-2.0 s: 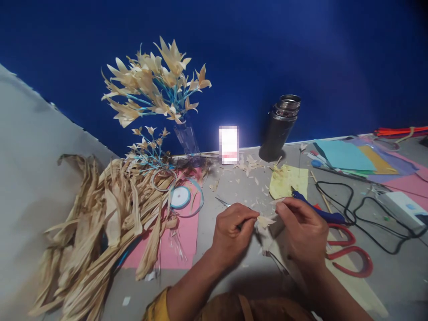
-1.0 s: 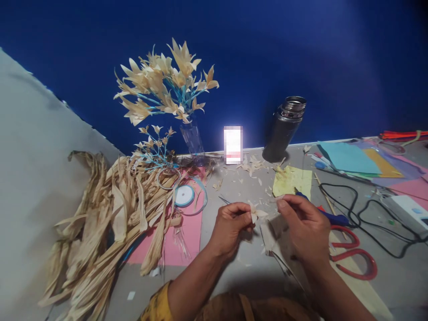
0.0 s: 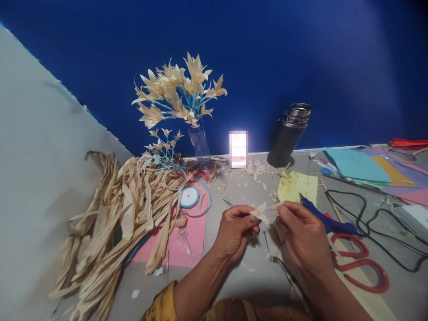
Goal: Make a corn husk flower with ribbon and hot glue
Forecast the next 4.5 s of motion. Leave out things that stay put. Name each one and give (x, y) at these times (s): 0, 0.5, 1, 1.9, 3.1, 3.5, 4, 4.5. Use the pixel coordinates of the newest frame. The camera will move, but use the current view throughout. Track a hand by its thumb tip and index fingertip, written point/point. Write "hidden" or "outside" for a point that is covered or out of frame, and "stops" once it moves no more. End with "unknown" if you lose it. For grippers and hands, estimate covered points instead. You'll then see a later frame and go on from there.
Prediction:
small corn husk flower: (260, 213) (266, 223) (267, 229) (264, 229) (277, 208) (291, 211) (268, 208) (255, 226)
left hand: (261, 218)/(253, 214) (263, 219)/(260, 220) (263, 223)/(257, 214) (258, 219)/(267, 221) (246, 225)/(235, 230) (263, 229)/(255, 234) (247, 208)/(243, 221) (247, 212)/(250, 232)
right hand: (279, 206)/(280, 206) (267, 210)/(266, 213) (269, 221)/(269, 222) (269, 221)/(267, 225) (283, 209)/(283, 217) (291, 204)/(291, 212) (271, 205)/(270, 218) (262, 221)/(261, 232)

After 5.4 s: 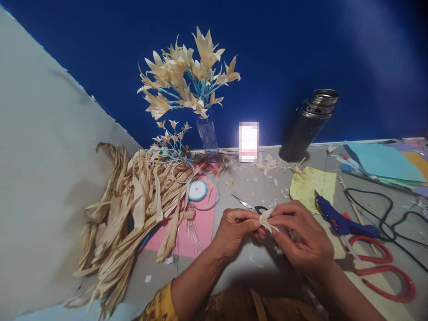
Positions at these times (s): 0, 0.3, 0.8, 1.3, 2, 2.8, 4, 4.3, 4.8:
small corn husk flower: (266, 221) (264, 221) (262, 221) (259, 218) (261, 218) (262, 229) (264, 229) (258, 220) (250, 212)
left hand: (263, 222)/(262, 224) (260, 221)/(261, 226) (259, 220)/(261, 222) (258, 220)/(254, 220) (260, 222)/(256, 220) (260, 231)/(259, 230) (262, 232)/(262, 228) (260, 227)/(258, 221) (253, 220)/(248, 216)
right hand: (274, 222)/(268, 223) (274, 222)/(266, 225) (274, 222)/(267, 225) (274, 219)/(271, 218) (264, 222)/(266, 226) (268, 224)/(265, 234) (276, 229)/(265, 233) (275, 223)/(270, 224) (270, 215)/(266, 227)

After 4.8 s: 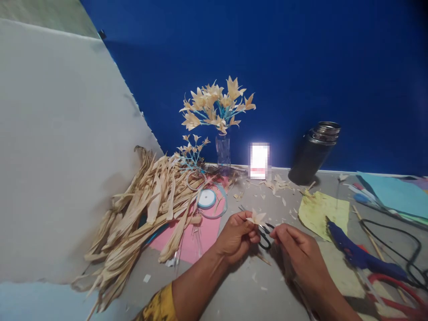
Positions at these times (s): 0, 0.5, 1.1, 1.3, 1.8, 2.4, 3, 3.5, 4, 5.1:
small corn husk flower: (257, 218) (262, 223) (259, 222) (260, 224) (262, 225) (250, 209) (259, 222) (272, 233) (279, 219) (267, 209)
left hand: (259, 223)/(254, 224) (261, 230)/(256, 231) (261, 230)/(252, 227) (264, 237)/(256, 229) (266, 233)/(258, 232) (253, 215)/(245, 218) (262, 222)/(258, 228) (270, 232)/(266, 237) (251, 214)/(246, 216) (204, 201)/(205, 209)
right hand: (276, 227)/(272, 242) (267, 235)/(269, 245) (266, 231)/(269, 243) (266, 230)/(269, 242) (268, 230)/(270, 244) (267, 230)/(269, 241) (266, 236)/(264, 244) (280, 221)/(274, 235) (285, 217)/(281, 225) (267, 238)/(266, 242)

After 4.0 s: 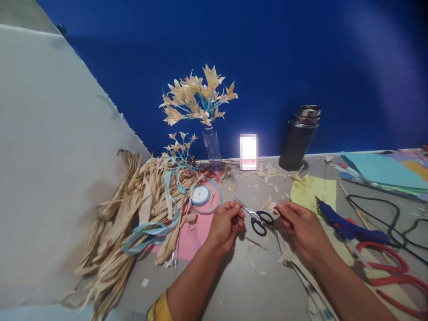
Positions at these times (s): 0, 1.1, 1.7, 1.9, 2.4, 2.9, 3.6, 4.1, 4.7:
small corn husk flower: (270, 206) (259, 197) stops
small black-handled scissors: (254, 216) (253, 218) (253, 217) (253, 216) (252, 227) (238, 249) (223, 284) (229, 258) (231, 258)
long light blue ribbon: (159, 226) (159, 226) (170, 182) (168, 192) (167, 221) (177, 217) (167, 231) (171, 229) (168, 228)
left hand: (243, 204)/(239, 207) (196, 198)/(198, 206) (185, 198)/(183, 194) (171, 180)/(175, 183) (195, 212)/(201, 209) (236, 235)/(240, 236) (184, 240)/(189, 237) (196, 254)/(200, 250) (222, 236)/(217, 241)
right hand: (275, 202)/(273, 211) (262, 226)/(262, 230) (258, 226)/(259, 224) (260, 224)/(260, 224) (254, 229)/(256, 243) (230, 269)/(237, 271) (234, 276)/(221, 310) (239, 265)/(222, 283) (232, 274)/(223, 288)

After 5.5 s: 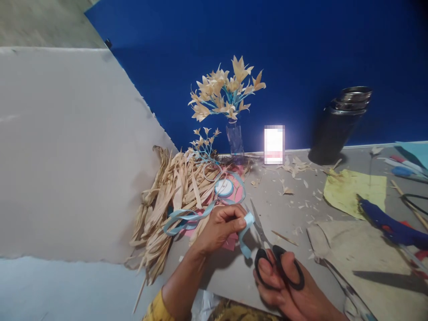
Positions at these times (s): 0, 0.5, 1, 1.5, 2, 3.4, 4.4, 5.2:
small black-handled scissors: (267, 246) (267, 244) (264, 246) (291, 225) (260, 240) (263, 238) stops
long light blue ribbon: (203, 214) (204, 213) (204, 213) (207, 213) (200, 227) (191, 209) stops
short light blue ribbon piece: hidden hidden hidden (267, 268) hidden (290, 207) (324, 222) hidden
left hand: (247, 222)/(241, 230) (252, 230)/(245, 239) (243, 225)/(239, 234) (250, 246)/(241, 251) (202, 181)/(199, 181) (297, 209)/(281, 207) (283, 193)/(285, 195) (303, 204)/(284, 199)
right hand: (290, 258)/(271, 274) (284, 242)/(269, 273) (275, 245)/(274, 277) (307, 232)/(296, 268) (269, 257)/(265, 242) (287, 219)/(291, 225) (326, 216)/(325, 225) (307, 203)/(303, 208)

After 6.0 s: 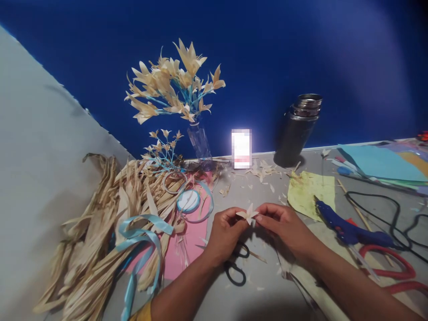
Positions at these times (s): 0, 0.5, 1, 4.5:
small corn husk flower: (248, 214) (239, 211) hidden hidden
small black-handled scissors: (231, 259) (231, 259) (231, 259) (272, 221)
left hand: (250, 221)/(250, 221) (238, 215)/(239, 215) (198, 197)/(201, 204) unknown
right hand: (252, 217)/(255, 222) (272, 206)/(271, 211) (265, 220)/(269, 224) (268, 221)/(261, 233)

